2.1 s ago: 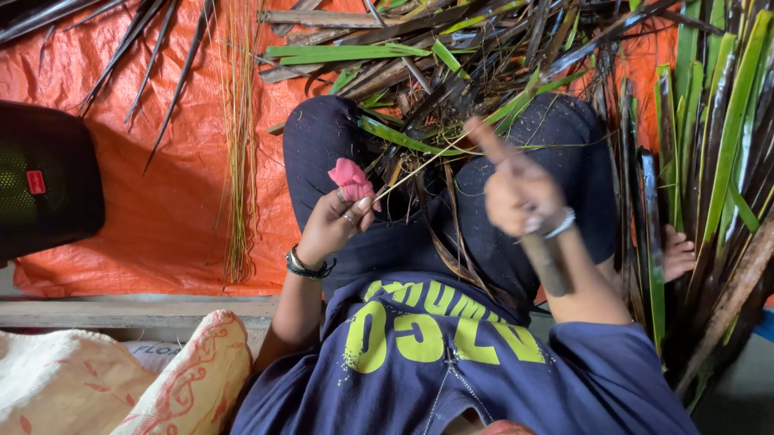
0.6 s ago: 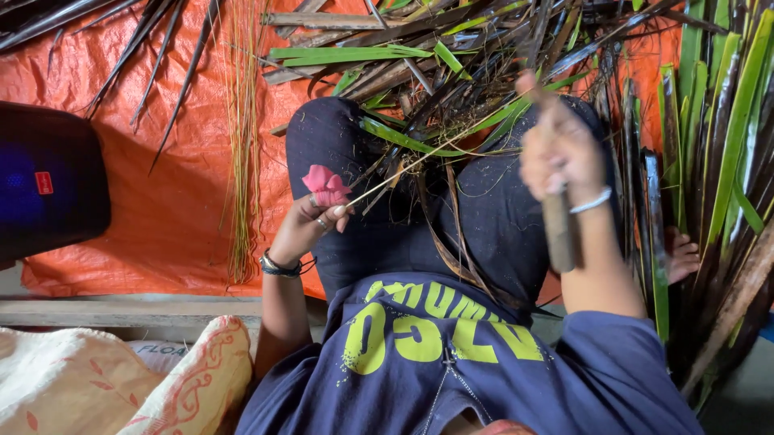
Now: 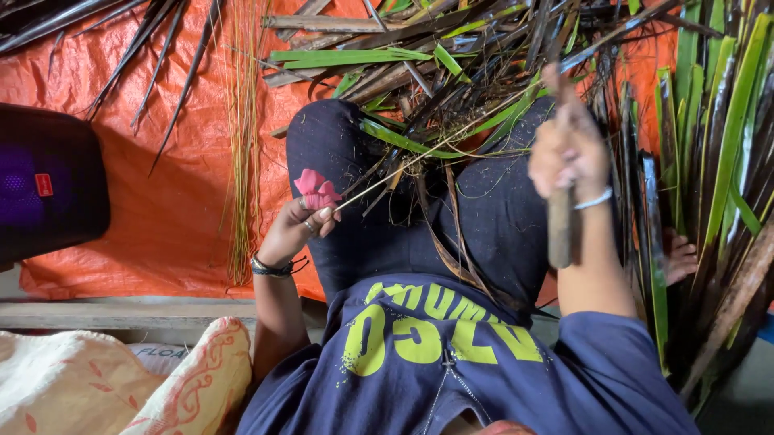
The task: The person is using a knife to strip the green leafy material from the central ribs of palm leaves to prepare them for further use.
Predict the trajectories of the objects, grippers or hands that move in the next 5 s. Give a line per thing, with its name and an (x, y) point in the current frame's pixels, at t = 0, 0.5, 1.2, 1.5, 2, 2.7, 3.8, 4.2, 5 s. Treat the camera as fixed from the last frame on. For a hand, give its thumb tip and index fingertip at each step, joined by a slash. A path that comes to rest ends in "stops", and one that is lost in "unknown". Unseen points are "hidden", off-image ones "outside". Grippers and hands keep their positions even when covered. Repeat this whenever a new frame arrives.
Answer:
curved knife with wooden handle: (560, 130) (451, 184) (469, 175) (525, 153) (554, 130) (485, 156) (449, 192) (600, 119) (492, 144)
thin pale palm rib: (472, 127) (479, 128) (500, 119) (498, 121) (498, 127) (492, 114) (472, 142) (417, 162) (184, 253)
left hand: (334, 208)/(342, 215) (342, 208)/(349, 220) (410, 176)/(417, 174) (389, 188)/(398, 196) (371, 211)/(374, 229) (380, 209)/(385, 199) (410, 188)/(413, 189) (350, 191)/(358, 194) (149, 27)/(152, 27)
right hand: (570, 112)/(552, 69) (462, 184)/(438, 152) (478, 179)/(458, 146) (534, 145)/(509, 95) (559, 119)/(543, 77) (495, 163)/(472, 124) (457, 188)/(431, 156) (608, 108)/(591, 65) (494, 132)/(487, 100)

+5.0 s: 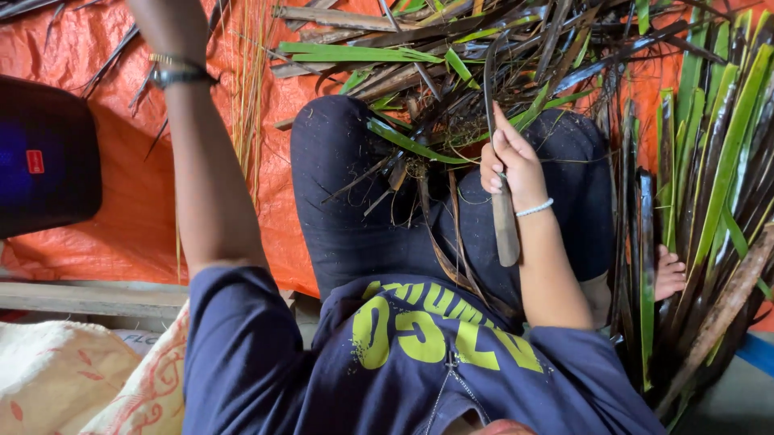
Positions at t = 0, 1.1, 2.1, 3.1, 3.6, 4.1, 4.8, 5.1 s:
curved knife with wooden handle: (496, 147) (440, 133) (453, 125) (440, 118) (450, 131) (452, 140) (512, 176) (419, 190)
green palm leaf with central rib: hidden hidden hidden (713, 135) hidden hidden (465, 57) (467, 63)
right hand: (499, 135)/(494, 103) (439, 134)/(447, 112) (439, 123)/(439, 91) (437, 125)/(437, 109) (437, 126)/(442, 94) (447, 127)/(445, 111) (511, 178)/(491, 175) (427, 200)/(414, 223)

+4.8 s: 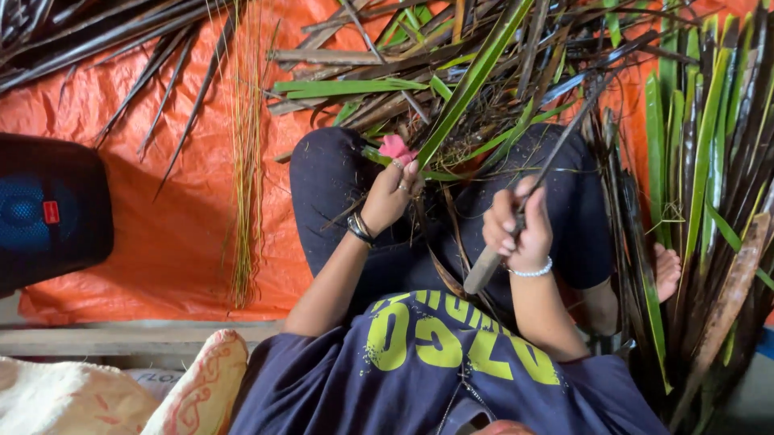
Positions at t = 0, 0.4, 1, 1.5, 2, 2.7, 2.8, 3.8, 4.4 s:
curved knife with wooden handle: (535, 187) (442, 206) (446, 202) (436, 167) (489, 132) (563, 111) (577, 108) (572, 126) (445, 173)
green palm leaf with central rib: (478, 75) (483, 82) (588, 99) (571, 89) (561, 99) (509, 105) (498, 108) (307, 52) (546, 88)
left hand: (418, 164)/(421, 170) (429, 171)/(440, 168) (418, 166)/(426, 166) (402, 165)/(424, 150) (377, 167)/(386, 164) (225, 149)/(253, 126) (203, 149)/(228, 128) (318, 144)/(318, 117) (427, 172)/(425, 154)
right hand: (533, 190)/(514, 188) (450, 215)/(438, 239) (452, 205)/(448, 233) (442, 171)/(434, 197) (494, 141)/(477, 156) (570, 101)/(571, 70) (586, 96)/(581, 65) (576, 128)/(551, 135) (450, 180)/(442, 136)

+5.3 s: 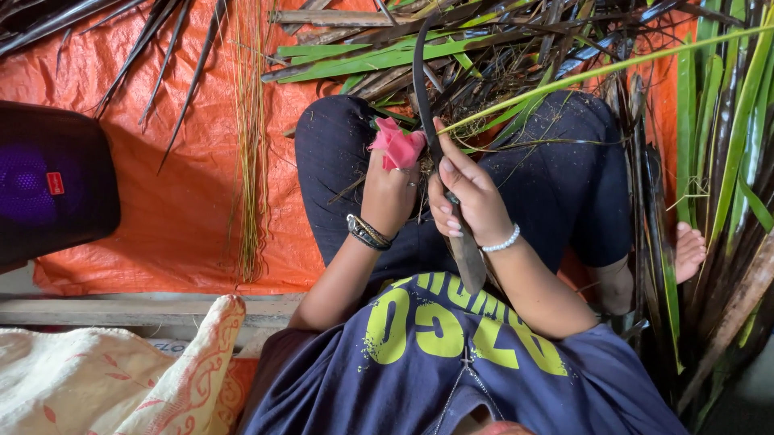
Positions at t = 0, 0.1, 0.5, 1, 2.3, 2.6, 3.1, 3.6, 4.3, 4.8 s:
curved knife with wooden handle: (437, 157) (432, 151) (433, 150) (508, 126) (760, 102) (772, 114) (429, 167) (435, 159) (522, 134) (512, 132)
green palm leaf with central rib: (593, 75) (543, 59) (585, 74) (571, 84) (437, 91) (206, 45) (496, 53) (539, 64) (566, 77) (572, 79)
left hand: (416, 151)/(425, 130) (418, 149)/(420, 128) (419, 156)/(417, 138) (376, 150)/(381, 147) (159, 155)/(160, 151) (171, 143)/(174, 133) (410, 149)/(412, 151) (421, 159)/(423, 153) (408, 176)/(408, 186) (390, 170)/(390, 179)
right hand: (444, 163)/(433, 118) (437, 159)/(430, 114) (438, 168)/(434, 128) (511, 137)/(517, 94) outside outside (443, 186)/(438, 131) (450, 186)/(439, 140) (526, 149)/(529, 97) (519, 151)/(517, 101)

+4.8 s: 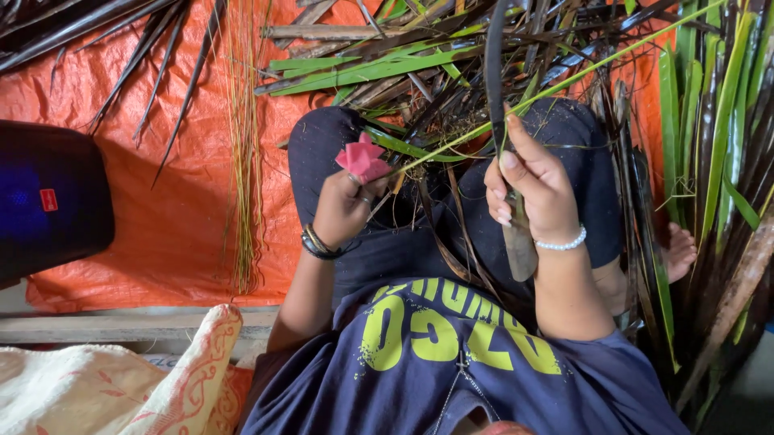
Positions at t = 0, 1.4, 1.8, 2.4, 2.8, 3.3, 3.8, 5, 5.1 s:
curved knife with wooden handle: (501, 139) (755, 128) (449, 154) (433, 182) (453, 182) (505, 143) (592, 108) (475, 153) (477, 149)
green palm leaf with central rib: (556, 87) (159, 150) (403, 50) (562, 78) (569, 83) (542, 87) (553, 90) (562, 91) (563, 87)
left hand: (383, 178)/(384, 187) (142, 183)/(146, 186) (359, 136)/(369, 132) (419, 179)/(427, 174) (405, 182)/(418, 186) (399, 182)/(408, 186) (360, 187)/(369, 193) (376, 186)/(365, 212) (375, 184)/(362, 210)
right hand: (508, 157)/(504, 109) outside (469, 186)/(458, 136) (447, 199)/(431, 164) (470, 197)/(451, 147) (513, 152)/(496, 104) (592, 118)/(598, 88) (491, 170)/(471, 124) (494, 165)/(473, 118)

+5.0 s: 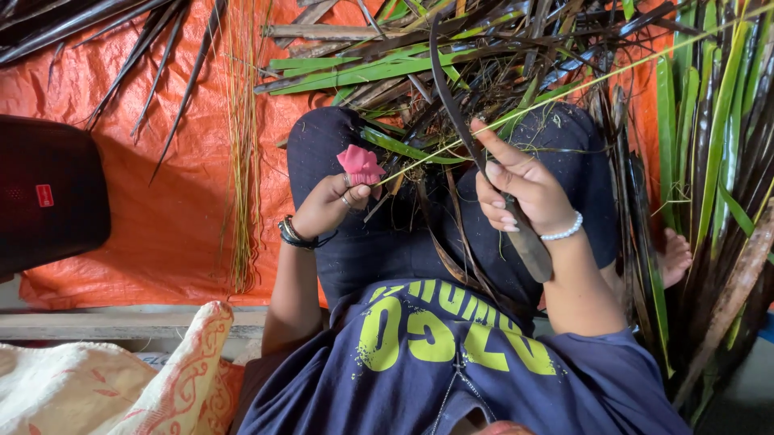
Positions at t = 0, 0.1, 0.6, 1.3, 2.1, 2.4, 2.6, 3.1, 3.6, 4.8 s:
curved knife with wooden handle: (475, 153) (477, 150) (595, 110) (424, 184) (520, 150) (454, 181) (549, 130) (441, 171) (568, 127) (450, 191)
green palm leaf with central rib: (562, 93) (563, 90) (538, 98) (500, 82) (537, 95) (521, 95) (523, 90) (562, 84) (549, 105) (555, 115)
left hand: (375, 185)/(364, 211) (374, 183)/(361, 209) (337, 187)/(344, 181) (411, 181)/(409, 162) (406, 185)/(410, 189) (410, 185)/(415, 191) (396, 190)/(403, 195) (396, 189)/(400, 194) (355, 196)/(357, 192) (440, 200)/(445, 192)
right hand: (491, 171)/(471, 124) (494, 166)/(474, 119) (602, 122)/(598, 63) (442, 202)/(425, 165) (520, 160)/(500, 115) (471, 191)/(453, 150) (559, 133)/(556, 131) (459, 190)/(439, 147) (572, 142)/(566, 83) (474, 219)/(443, 179)

